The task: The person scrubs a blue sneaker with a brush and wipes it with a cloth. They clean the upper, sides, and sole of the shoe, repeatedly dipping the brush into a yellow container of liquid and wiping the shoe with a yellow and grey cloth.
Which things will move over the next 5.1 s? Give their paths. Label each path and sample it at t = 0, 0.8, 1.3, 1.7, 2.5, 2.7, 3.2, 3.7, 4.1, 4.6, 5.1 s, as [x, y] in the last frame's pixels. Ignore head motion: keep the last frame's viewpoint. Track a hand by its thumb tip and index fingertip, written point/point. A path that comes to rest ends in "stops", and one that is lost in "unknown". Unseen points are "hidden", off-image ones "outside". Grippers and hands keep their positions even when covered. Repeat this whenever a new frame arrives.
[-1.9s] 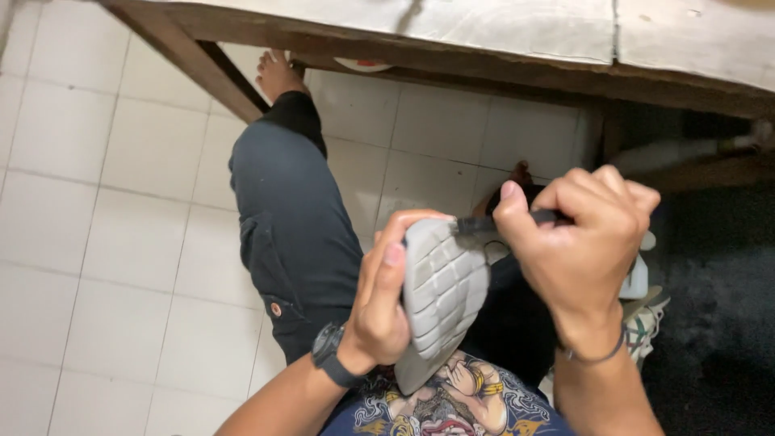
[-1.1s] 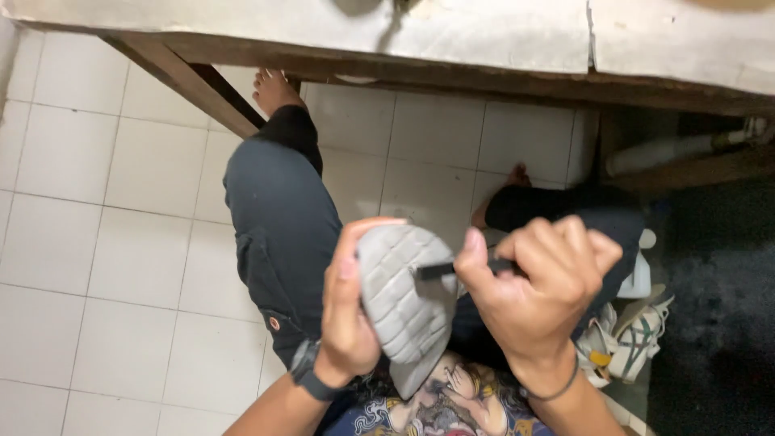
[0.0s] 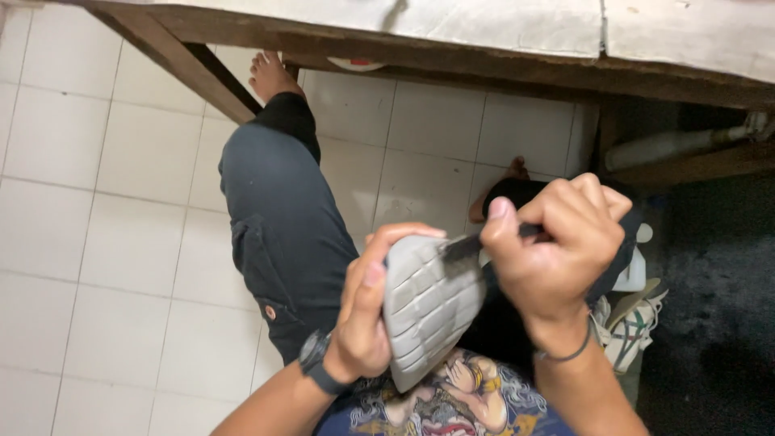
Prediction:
blue sneaker with grey sole: [430, 308] [438, 314] [431, 312] [430, 308] [426, 301] [431, 292] [426, 284] [433, 288] [450, 294] [465, 299] [484, 308]
small black brush: [487, 240] [478, 277] [488, 256] [501, 252] [450, 278] [481, 248] [464, 238] [458, 265] [479, 220] [499, 234] [530, 242]
left hand: [370, 266]/[434, 238] [389, 277]/[452, 249] [374, 271]/[437, 240] [372, 267]/[431, 236] [385, 251]/[436, 223] [383, 238]/[436, 218] [380, 225]/[437, 212] [403, 214]/[456, 211] [417, 218]/[469, 214] [435, 219]/[487, 220] [466, 231]/[514, 226]
right hand: [499, 196]/[526, 246] [496, 221]/[527, 272] [506, 205]/[530, 259] [516, 215]/[537, 264] [478, 219]/[498, 259] [489, 206]/[513, 252] [475, 202]/[503, 244] [468, 205]/[507, 246] [486, 194]/[528, 236] [504, 205]/[552, 246] [521, 219]/[590, 247]

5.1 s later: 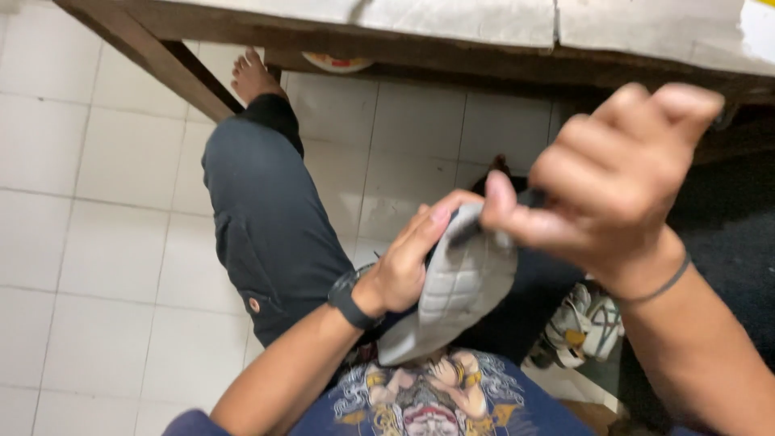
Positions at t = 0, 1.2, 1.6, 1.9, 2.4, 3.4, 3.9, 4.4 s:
blue sneaker with grey sole: [458, 286] [414, 269] [412, 268] [402, 268] [399, 268] [348, 257] [361, 280] [389, 287]
small black brush: [494, 216] [447, 247] [459, 238] [453, 240] [472, 237] [716, 68] outside [513, 168]
left hand: [438, 211]/[485, 208] [377, 195]/[423, 190] [370, 199]/[415, 190] [352, 199]/[401, 189] [343, 209]/[400, 190] [264, 128]/[328, 110] [310, 118]/[363, 115] [335, 167]/[378, 179]
right hand: [484, 193]/[549, 218] [458, 211]/[479, 254] [465, 208]/[486, 244] [462, 205]/[480, 240] [473, 211]/[486, 249] [763, 76]/[733, 67] outside [481, 199]/[521, 190]

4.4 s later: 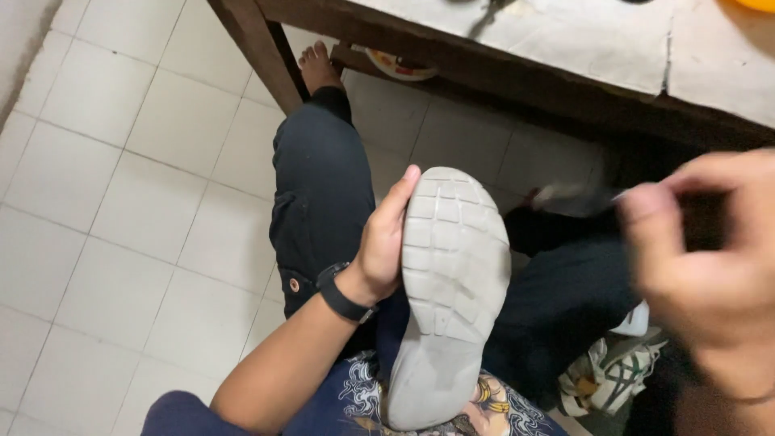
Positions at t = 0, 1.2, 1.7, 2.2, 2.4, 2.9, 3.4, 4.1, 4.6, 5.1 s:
blue sneaker with grey sole: [448, 293] [449, 305] [432, 295] [449, 297] [442, 296] [457, 295] [463, 305] [461, 309] [433, 294] [442, 300]
small black brush: [605, 201] [514, 273] [498, 330] [543, 258] [516, 315] [541, 265] [512, 269] [514, 240] [506, 245] [478, 281]
left hand: [418, 165]/[458, 185] [416, 182]/[466, 197] [397, 180]/[454, 193] [411, 182]/[470, 197] [407, 174]/[451, 189] [429, 174]/[464, 190] [430, 182]/[485, 200] [447, 183]/[491, 197] [394, 182]/[429, 180] [400, 186]/[437, 186]
right hand: [566, 225]/[606, 225] [526, 241]/[551, 266] [520, 283]/[541, 311] [553, 241]/[567, 269] [523, 273]/[543, 297] [552, 234]/[569, 264] [535, 231]/[558, 264] [524, 209]/[546, 242] [513, 222]/[536, 250] [493, 239]/[511, 267]

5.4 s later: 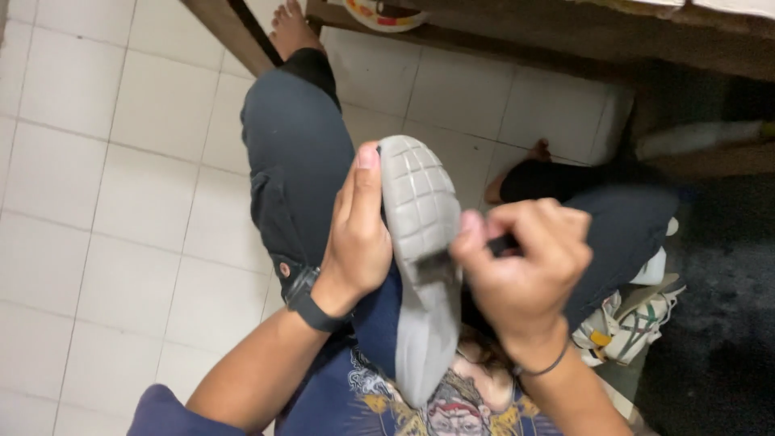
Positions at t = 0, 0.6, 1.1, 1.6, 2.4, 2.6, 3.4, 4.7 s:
blue sneaker with grey sole: [419, 271] [411, 261] [427, 268] [444, 276] [430, 266] [436, 266] stops
small black brush: [458, 253] [462, 247] [454, 253] [462, 273] [464, 280] [471, 254] [449, 267] [480, 253]
left hand: [355, 152]/[402, 154] [343, 154]/[391, 148] [376, 159]/[426, 157] [410, 163]/[450, 158] [377, 152]/[424, 150] [383, 148]/[436, 149] [389, 153]/[439, 152] [382, 146]/[434, 148]
right hand: [475, 208]/[497, 234] [475, 209]/[496, 240] [476, 200]/[499, 233] [477, 200]/[509, 231] [480, 224]/[501, 251] [484, 220]/[502, 251] [463, 237]/[493, 261] [491, 227]/[505, 252]

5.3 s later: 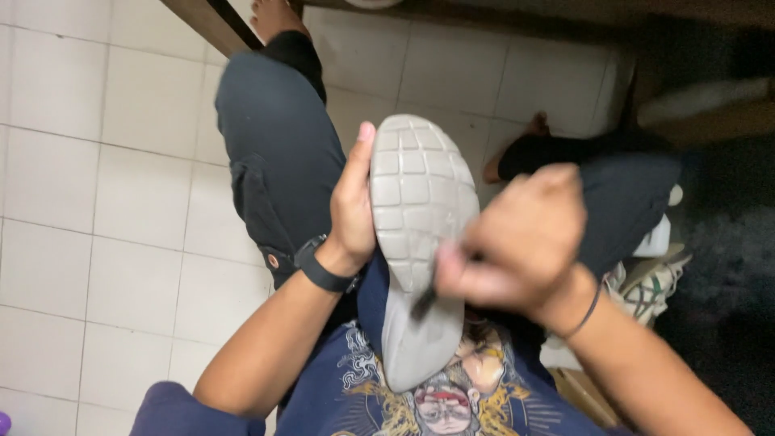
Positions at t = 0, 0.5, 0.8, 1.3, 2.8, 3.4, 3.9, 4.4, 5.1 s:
small black brush: [446, 279] [433, 254] [435, 281] [472, 233] [485, 270] [505, 237] [495, 254] [509, 228] [483, 294]
left hand: [364, 128]/[427, 139] [374, 130]/[433, 137] [360, 129]/[420, 134] [345, 132]/[409, 131] [355, 122]/[409, 114] [363, 136]/[426, 123] [347, 125]/[424, 122] [360, 127]/[426, 127] [357, 136]/[429, 133]
right hand: [444, 231]/[474, 242] [425, 227]/[468, 239] [430, 239]/[468, 247] [477, 206]/[502, 227] [495, 216]/[514, 237] [515, 184]/[535, 210] [506, 221]/[522, 245] [521, 209]/[532, 229] [506, 242]/[532, 261]

